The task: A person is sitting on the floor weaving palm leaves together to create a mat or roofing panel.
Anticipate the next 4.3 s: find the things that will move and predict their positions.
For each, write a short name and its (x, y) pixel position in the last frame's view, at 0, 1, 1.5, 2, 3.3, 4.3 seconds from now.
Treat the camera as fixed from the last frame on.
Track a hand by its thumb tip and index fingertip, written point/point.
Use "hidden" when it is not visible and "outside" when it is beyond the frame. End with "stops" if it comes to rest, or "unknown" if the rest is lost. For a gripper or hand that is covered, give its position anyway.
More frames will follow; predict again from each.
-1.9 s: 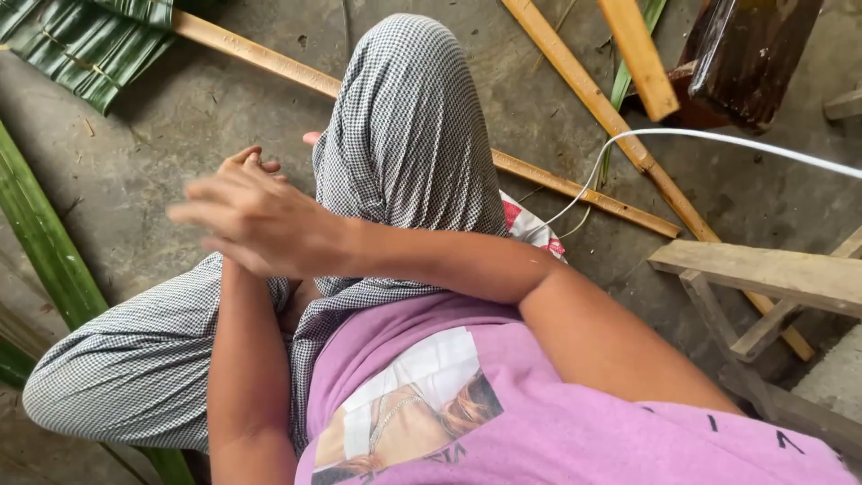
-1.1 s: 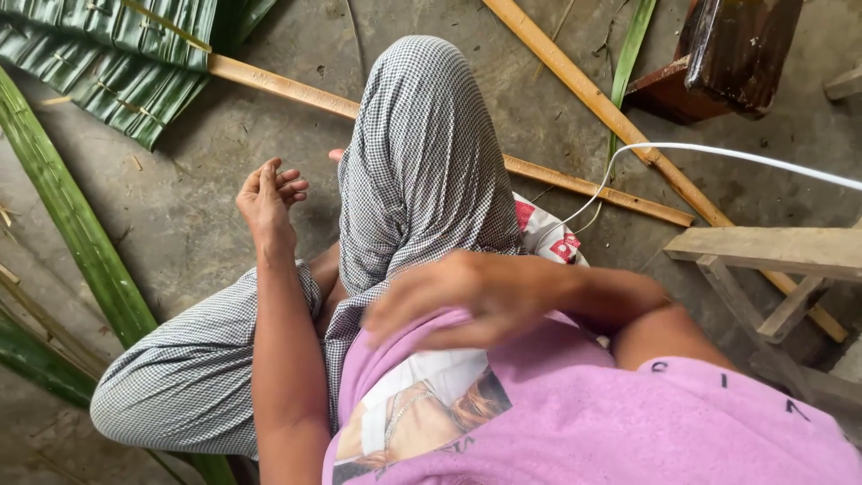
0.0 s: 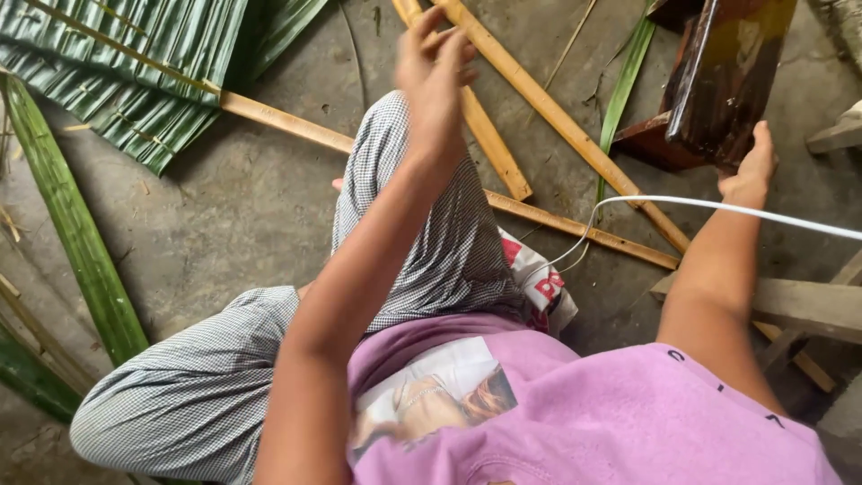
dark brown wooden stool: (721, 78) (710, 86) (697, 95) (695, 91) (607, 89) (607, 89)
wide bamboo slat: (474, 115) (550, 91) (609, 88) (631, 92) (560, 48) (560, 48)
woven palm leaf panel on a bamboo stick: (135, 47) (135, 47) (135, 47) (135, 47) (135, 47) (152, 82)
left hand: (459, 37)/(442, 11) (531, 49)/(521, 59) (563, 29)/(570, 33) (577, 32)/(580, 13) (295, 118)/(297, 93) (149, 241)/(155, 239)
right hand: (765, 121)/(745, 120) (745, 105)/(717, 104) (729, 115)/(699, 112) (764, 78)/(729, 64) outside (329, 151)/(330, 150)

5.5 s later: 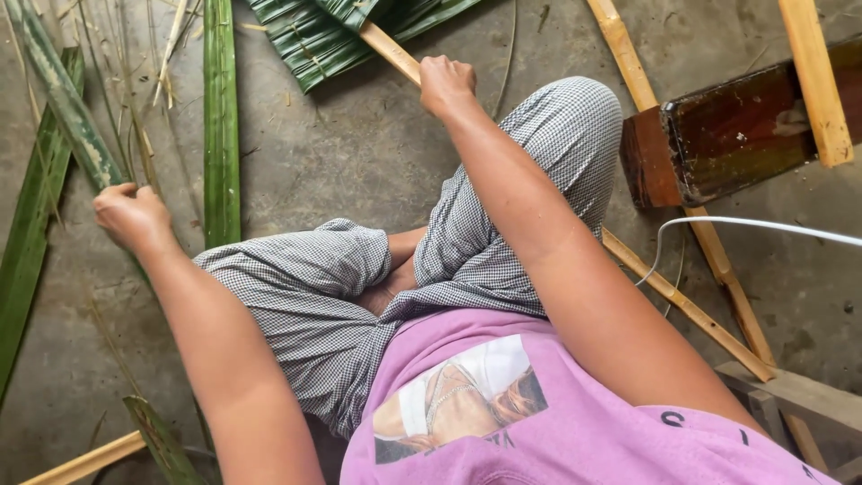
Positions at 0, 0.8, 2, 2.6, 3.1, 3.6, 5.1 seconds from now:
long green palm leaf: (221, 141) (206, 121) (177, 132) stops
glossy dark green palm leaf: hidden hidden hidden (50, 147) (98, 162) (197, 192) (187, 175)
mottled green palm leaf: (70, 115) (68, 177) (68, 177) (68, 177) (68, 177) (41, 121) hidden
woven palm leaf panel on a bamboo stick: (337, 16) outside stops
left hand: (142, 192)/(135, 189) (222, 184)/(203, 182) (166, 157)/(169, 160) (22, 171)/(31, 171) (46, 187)/(56, 187) (110, 158)/(108, 150) unknown
right hand: (439, 92)/(434, 86) (354, 168)/(361, 149) (315, 126)/(318, 128) (312, 114)/(311, 114) (289, 89)/(286, 123) (298, 101)/(280, 108) (296, 83)/(292, 94)

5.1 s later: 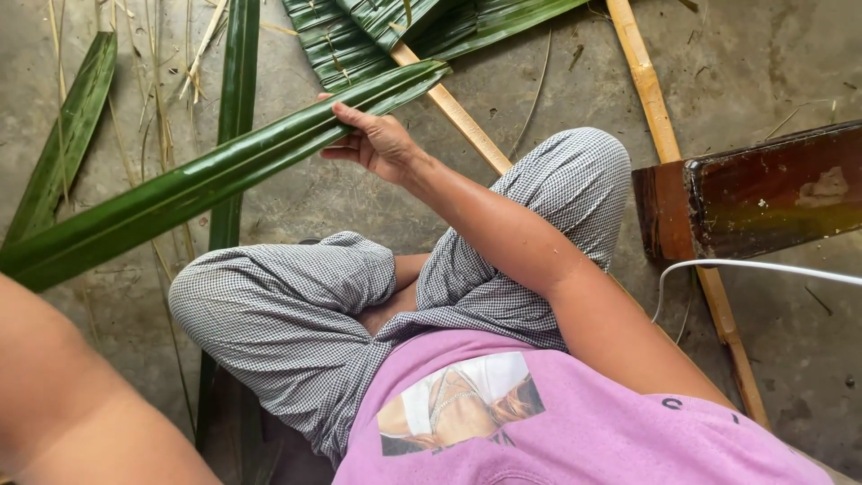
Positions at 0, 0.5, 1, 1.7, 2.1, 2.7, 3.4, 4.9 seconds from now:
glossy dark green palm leaf: (215, 178) (213, 158) (245, 201) (271, 172) (294, 174) (317, 153) (326, 148) (324, 168)
mottled green palm leaf: hidden hidden (34, 55) (341, 86) (356, 73) (376, 64) (379, 62) (397, 54)
right hand: (332, 101)/(326, 110) (355, 95)/(347, 101) (364, 104)/(358, 112) (410, 79)/(406, 81) (428, 61)/(432, 72) (429, 56)/(432, 68) (431, 52)/(437, 68) (432, 45)/(437, 45)

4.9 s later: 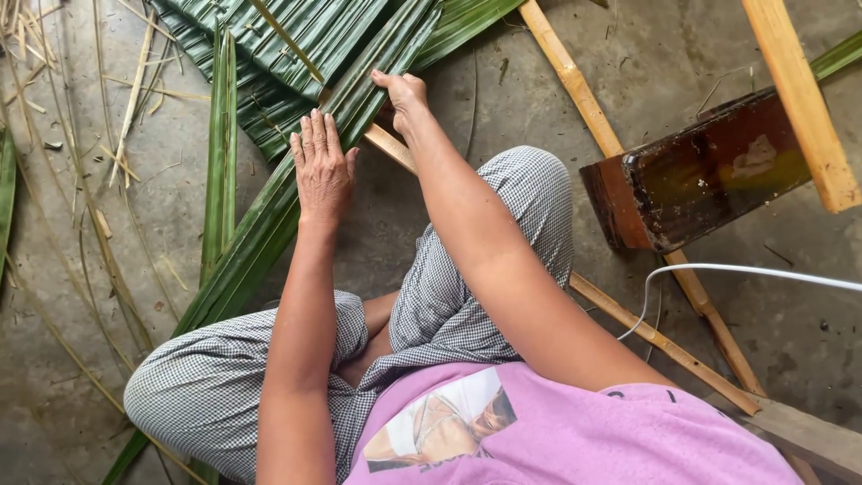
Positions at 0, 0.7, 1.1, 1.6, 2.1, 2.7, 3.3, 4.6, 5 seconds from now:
glossy dark green palm leaf: (290, 216) (286, 209) (284, 213) (283, 214) (286, 217) (346, 112) (388, 65) (381, 79) (380, 87)
mottled green palm leaf: (343, 101) (340, 96) (336, 97) (327, 108) (329, 111) (341, 87) (372, 59) (364, 66) (364, 72)
woven palm leaf panel on a bamboo stick: (290, 38) (290, 38) (290, 38) (290, 38) (290, 38) (290, 38) outside outside outside
left hand: (354, 150)/(324, 115) (354, 146)/(323, 111) (354, 145)/(325, 112) (318, 132)/(311, 140) (312, 150)/(312, 152) (341, 113)/(332, 137) (333, 74)/(334, 93) (321, 110)/(327, 114) (319, 113)/(322, 118)
right hand: (375, 76)/(379, 75) (354, 79)/(358, 93) (342, 92)/(351, 98) (344, 90)/(351, 95) (344, 91)/(350, 95) (334, 91)/(355, 96) (321, 88)/(350, 97) (406, 30)/(406, 41) (384, 27)/(407, 63)

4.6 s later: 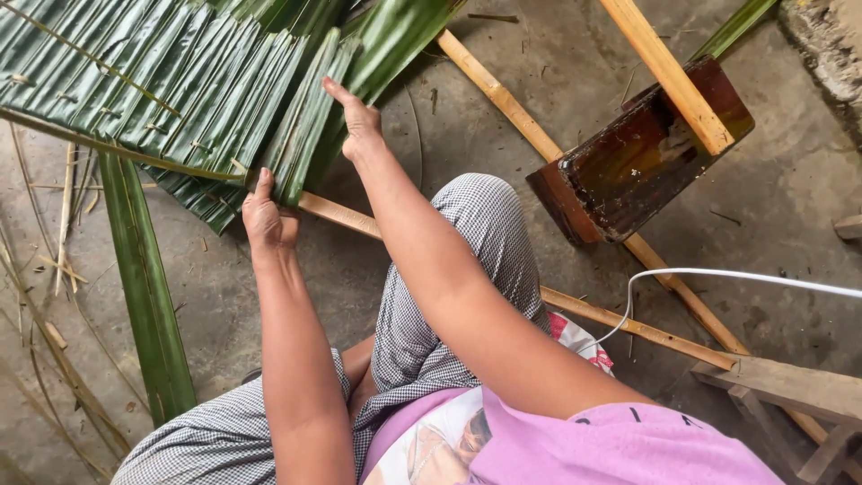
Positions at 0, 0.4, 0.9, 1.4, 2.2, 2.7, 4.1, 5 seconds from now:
glossy dark green palm leaf: (312, 132) (313, 139) (310, 139) (306, 140) (314, 144) (311, 142) (313, 156) (310, 151)
mottled green palm leaf: (294, 124) (295, 129) (291, 129) (287, 130) (294, 138) (292, 136) (295, 146) (289, 146)
woven palm leaf panel on a bamboo stick: (148, 84) (157, 84) (152, 78) (147, 83) (132, 105) (150, 115) (173, 122) (175, 137)
left hand: (261, 172)/(268, 175) (262, 175)/(266, 179) (263, 173)/(266, 173) (256, 175)/(266, 176) (259, 181)/(265, 178) (261, 179)/(266, 179) (254, 189)/(266, 187) (239, 173)/(255, 175)
right hand: (324, 84)/(328, 92) (300, 87)/(334, 112) (296, 99)/(323, 121) (300, 100)/(310, 112) (311, 113)/(309, 112) (302, 108)/(315, 122) (316, 120)/(319, 122) (312, 116)/(317, 123)

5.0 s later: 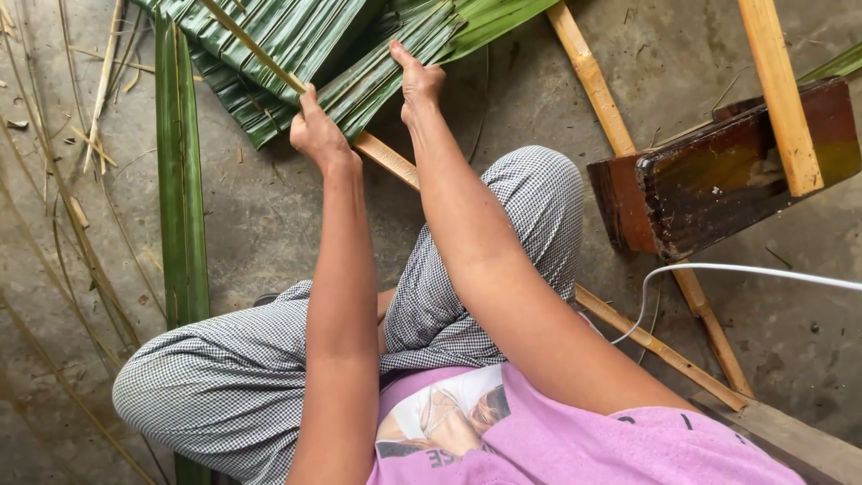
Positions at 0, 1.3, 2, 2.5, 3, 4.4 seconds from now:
glossy dark green palm leaf: (381, 84) (355, 68) (348, 68) (348, 68) (352, 70) (361, 61)
mottled green palm leaf: (361, 73) (335, 60) (330, 59) (330, 60) (332, 61) (342, 48)
left hand: (306, 91)/(320, 96) (303, 119)/(317, 117) (287, 106)/(301, 108) (288, 107)/(304, 109) (295, 111)/(308, 112) (293, 97)/(307, 98)
right hand: (390, 45)/(393, 54) (383, 12)/(390, 50) (376, 10)/(392, 52) (369, 10)/(380, 41) (374, 15)/(387, 50) (331, 63)/(329, 78)

